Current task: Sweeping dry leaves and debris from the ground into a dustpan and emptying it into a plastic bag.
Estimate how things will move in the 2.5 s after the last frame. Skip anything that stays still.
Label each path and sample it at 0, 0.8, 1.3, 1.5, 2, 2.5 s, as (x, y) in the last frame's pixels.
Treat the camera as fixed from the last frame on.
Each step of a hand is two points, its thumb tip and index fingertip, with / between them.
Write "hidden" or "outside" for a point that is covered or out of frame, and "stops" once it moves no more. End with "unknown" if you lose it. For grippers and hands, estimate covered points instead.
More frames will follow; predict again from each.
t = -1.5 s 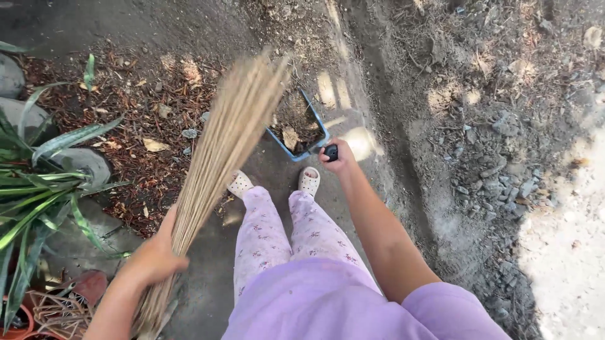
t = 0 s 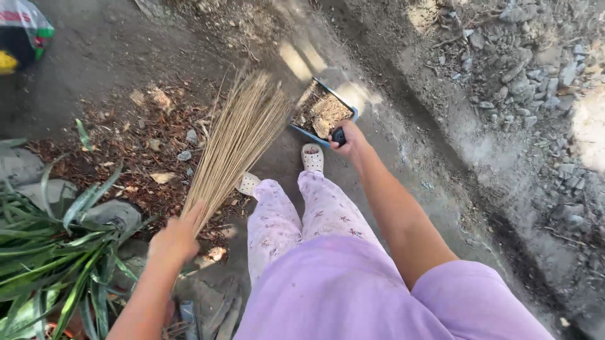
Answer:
straw stick broom: (225, 165) (252, 182) (233, 165) (264, 186) (214, 171) (228, 223)
blue long-handled dustpan: (321, 113) (304, 107) (293, 113) (306, 110) (296, 113) (297, 118)
left hand: (193, 243)/(199, 204) (252, 271)/(241, 228) (261, 235)/(237, 198) (275, 269)/(263, 221) (241, 232)/(233, 224) (228, 320)/(214, 265)
right hand: (336, 131)/(340, 130) (312, 126)/(317, 125) (315, 130)/(320, 128) (314, 133)/(320, 131) (310, 133)/(315, 130) (308, 143)/(311, 138)

